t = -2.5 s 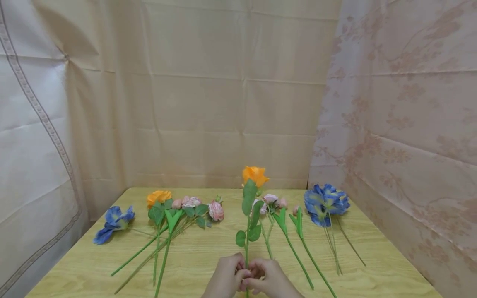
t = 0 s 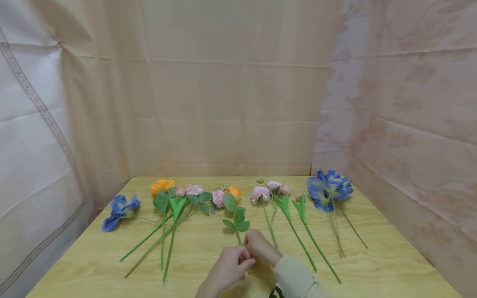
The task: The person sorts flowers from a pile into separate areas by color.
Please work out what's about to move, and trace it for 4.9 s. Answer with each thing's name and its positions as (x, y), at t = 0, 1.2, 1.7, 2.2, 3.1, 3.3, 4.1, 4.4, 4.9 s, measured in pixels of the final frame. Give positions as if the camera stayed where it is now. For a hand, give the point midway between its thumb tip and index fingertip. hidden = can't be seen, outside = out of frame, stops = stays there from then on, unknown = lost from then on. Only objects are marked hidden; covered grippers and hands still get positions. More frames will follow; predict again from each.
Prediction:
pink tulip: (174, 225) (174, 225) (174, 225) (175, 225) (169, 207) (174, 195) (230, 188) (229, 188) (234, 193)
left hand: (254, 263) (169, 241) (171, 250) (173, 258) (171, 242) (178, 234) (239, 249) (242, 250) (246, 246)
right hand: (248, 251) (243, 254) (241, 254) (239, 256) (238, 257) (238, 257) (234, 253) (236, 254) (240, 258)

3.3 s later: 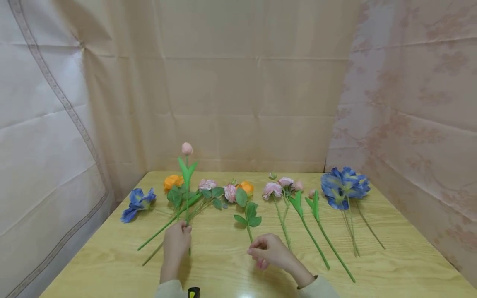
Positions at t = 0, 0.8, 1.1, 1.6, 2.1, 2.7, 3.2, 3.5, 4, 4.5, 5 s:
pink tulip: (187, 190) (241, 184) (240, 184) (245, 190) (267, 185) (306, 195) (309, 215) stops
left hand: (191, 228) (250, 245) (253, 246) (257, 242) (258, 247) (258, 249) (258, 252) (255, 252) (240, 246) (190, 232) (179, 242)
right hand: (249, 252) (245, 249) (247, 249) (251, 253) (272, 240) (309, 238) (318, 248) (318, 249) (315, 242) (308, 238) (306, 239)

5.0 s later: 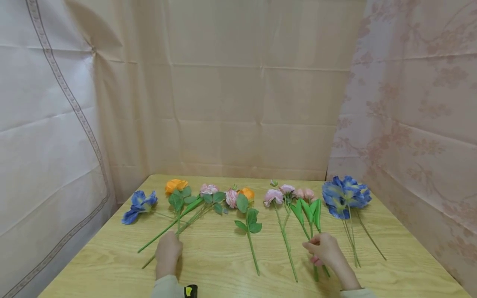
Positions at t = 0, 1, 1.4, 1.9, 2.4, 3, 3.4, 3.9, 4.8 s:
orange rose: (179, 213) (165, 190) (177, 183) (202, 185) (238, 189) (247, 195) (254, 196) (258, 220) (263, 226)
left hand: (178, 245) (184, 234) (197, 228) (222, 237) (248, 247) (256, 252) (256, 248) (255, 252) (256, 259)
right hand: (306, 246) (305, 247) (297, 248) (275, 245) (256, 250) (253, 257) (256, 253) (263, 260) (271, 261)

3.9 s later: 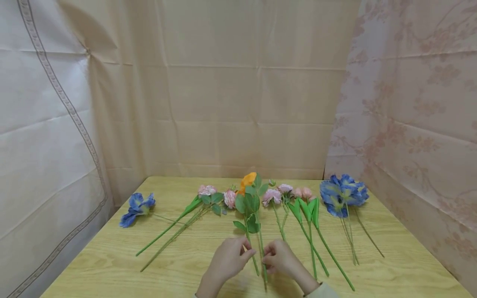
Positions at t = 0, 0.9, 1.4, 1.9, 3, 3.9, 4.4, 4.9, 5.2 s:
pink peony stem with leaves: (201, 210) (201, 210) (201, 210) (201, 210) (203, 215) (207, 194) (241, 195) (249, 189) (263, 188)
left hand: (254, 253) (255, 260) (220, 242) (183, 251) (178, 252) (206, 239) (237, 247) (252, 250) (257, 246)
right hand: (263, 260) (270, 261) (266, 264) (263, 266) (262, 267) (262, 261) (252, 258) (248, 263) (250, 258)

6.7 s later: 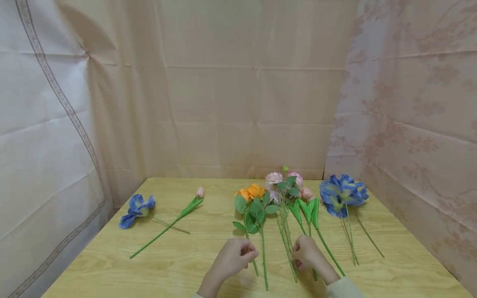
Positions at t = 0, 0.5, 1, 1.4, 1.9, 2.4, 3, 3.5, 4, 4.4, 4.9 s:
blue iris: (142, 212) (142, 212) (142, 212) (142, 212) (142, 212) (143, 215) (146, 217) (170, 208) (153, 215) (171, 196) (174, 179)
left hand: (259, 255) (259, 258) (254, 255) (214, 230) (192, 229) (187, 241) (169, 246) (171, 248) (174, 245) (174, 240) (191, 229)
right hand: (296, 257) (293, 257) (292, 252) (288, 252) (285, 253) (285, 254) (284, 254) (283, 255) (283, 255) stops

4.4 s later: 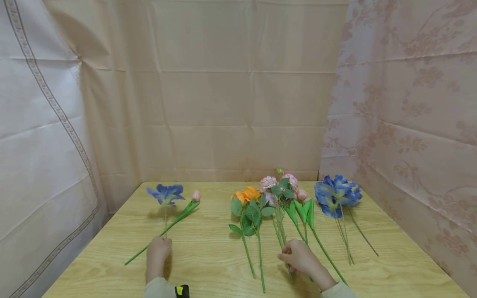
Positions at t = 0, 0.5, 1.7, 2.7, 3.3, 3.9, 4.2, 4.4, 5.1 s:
blue iris: (166, 200) (169, 182) (249, 192) (259, 191) (310, 167) (330, 180) (328, 189) (323, 193) (314, 197)
left hand: (169, 245) (187, 233) (258, 253) (263, 256) (262, 260) (262, 265) (262, 266) (261, 267) (261, 272)
right hand: (279, 256) (276, 255) (255, 258) (265, 255) (313, 227) (339, 231) (341, 236) (342, 236) (335, 240)

